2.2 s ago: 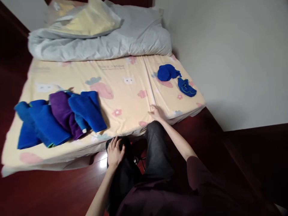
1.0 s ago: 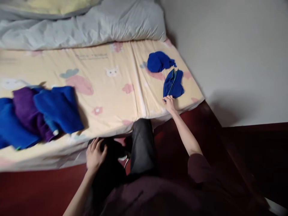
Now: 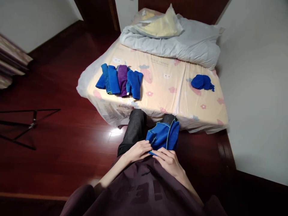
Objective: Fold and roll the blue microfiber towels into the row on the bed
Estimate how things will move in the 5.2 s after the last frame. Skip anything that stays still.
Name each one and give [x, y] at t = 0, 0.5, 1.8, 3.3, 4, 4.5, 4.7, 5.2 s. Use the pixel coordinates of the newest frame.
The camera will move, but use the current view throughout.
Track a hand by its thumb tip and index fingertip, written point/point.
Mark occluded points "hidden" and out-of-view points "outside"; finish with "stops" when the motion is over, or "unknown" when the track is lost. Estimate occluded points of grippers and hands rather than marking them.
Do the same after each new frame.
blue microfiber towel with green trim: [164, 136] [156, 144] [162, 119] [191, 74] [174, 97] [173, 99] stops
left hand: [152, 154]/[149, 154] [132, 158]/[127, 161] [119, 83]/[117, 84] [146, 37]/[150, 37] [143, 102]/[145, 102] [141, 106]/[144, 106] [149, 104]/[150, 104] [158, 101]/[159, 95]
right hand: [155, 156]/[149, 152] [162, 165]/[163, 163] [211, 121]/[207, 121] [249, 88]/[247, 83] [199, 119]/[197, 117] [199, 121]/[197, 118] [199, 121]/[197, 117] [165, 100]/[166, 94]

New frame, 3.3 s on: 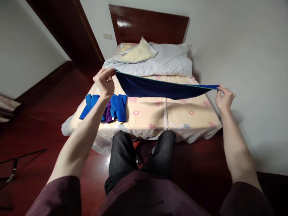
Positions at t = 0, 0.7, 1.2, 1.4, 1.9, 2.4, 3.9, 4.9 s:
blue microfiber towel with green trim: [164, 89] [161, 111] [160, 113] stops
left hand: [111, 72]/[115, 70] [130, 122]/[133, 122] [129, 128]/[132, 126] [135, 124]/[137, 123] [145, 118]/[145, 112] [145, 118]/[145, 112] [150, 106]/[148, 102] [139, 113]/[138, 109]
right hand: [219, 92]/[215, 87] [190, 126]/[188, 124] [191, 129]/[188, 126] [191, 128]/[188, 125] [152, 116]/[152, 110] [181, 117]/[183, 113] [185, 119]/[186, 114] [185, 119]/[186, 114]

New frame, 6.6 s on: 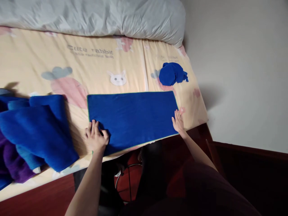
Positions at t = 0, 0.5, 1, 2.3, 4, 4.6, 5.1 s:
blue microfiber towel with green trim: [136, 119] [136, 119] [136, 119] [136, 119] [141, 119] [190, 157] hidden
left hand: [105, 131]/[99, 121] [106, 135]/[99, 126] [109, 189]/[108, 176] [137, 148]/[139, 143] [143, 89]/[142, 86] [163, 60]/[161, 39] unknown
right hand: [173, 117]/[175, 111] [174, 120]/[176, 113] [164, 162]/[163, 153] [150, 147]/[147, 144] [149, 147]/[145, 145] [234, 173]/[215, 162] unknown

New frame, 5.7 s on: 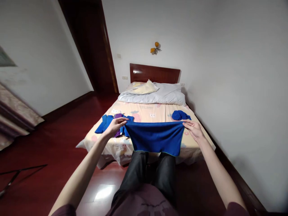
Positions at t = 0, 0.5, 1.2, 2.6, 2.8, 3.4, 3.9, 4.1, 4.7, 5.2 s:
blue microfiber towel with green trim: [156, 137] [158, 133] [155, 124] [152, 121] [152, 128] [152, 130] [152, 132] [152, 133] [152, 133] [152, 135]
left hand: [129, 121]/[129, 120] [135, 124]/[133, 121] [137, 110]/[134, 109] [137, 125]/[137, 124] [137, 136]/[137, 134] [135, 138]/[135, 137] [135, 139]/[135, 139] [135, 139]/[135, 140] [140, 127]/[139, 127] [142, 122]/[142, 123]
right hand: [182, 123]/[183, 120] [182, 121]/[183, 118] [181, 124]/[182, 123] [168, 129]/[170, 127] [165, 138]/[167, 137] [168, 143]/[169, 143] [167, 144]/[169, 144] [166, 146]/[168, 145] [164, 131]/[166, 131] [165, 126]/[165, 127]

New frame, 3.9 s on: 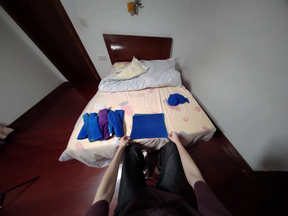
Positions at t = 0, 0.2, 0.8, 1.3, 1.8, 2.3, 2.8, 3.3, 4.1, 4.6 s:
left hand: [130, 138]/[130, 138] [130, 138]/[130, 138] [134, 122]/[133, 122] [135, 115]/[135, 116] [136, 114]/[136, 114] [136, 112]/[136, 111] [141, 119]/[139, 115] [131, 136]/[132, 133] [130, 136]/[130, 135] [132, 141]/[133, 138]
right hand: [167, 136]/[169, 136] [167, 139]/[169, 138] [162, 122]/[165, 121] [162, 115]/[163, 116] [163, 115]/[164, 116] [159, 112]/[160, 111] [155, 117]/[156, 113] [167, 131]/[167, 130] [167, 133]/[167, 131] [166, 136]/[164, 133]

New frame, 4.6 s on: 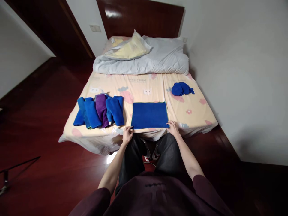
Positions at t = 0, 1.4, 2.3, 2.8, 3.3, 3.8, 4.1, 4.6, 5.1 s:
left hand: [133, 130]/[133, 127] [132, 128]/[135, 124] [130, 125]/[131, 126] [130, 125]/[131, 126] [132, 126]/[133, 124] [136, 130]/[137, 124] [133, 130]/[136, 124] [131, 129]/[134, 124] [130, 125]/[130, 122]

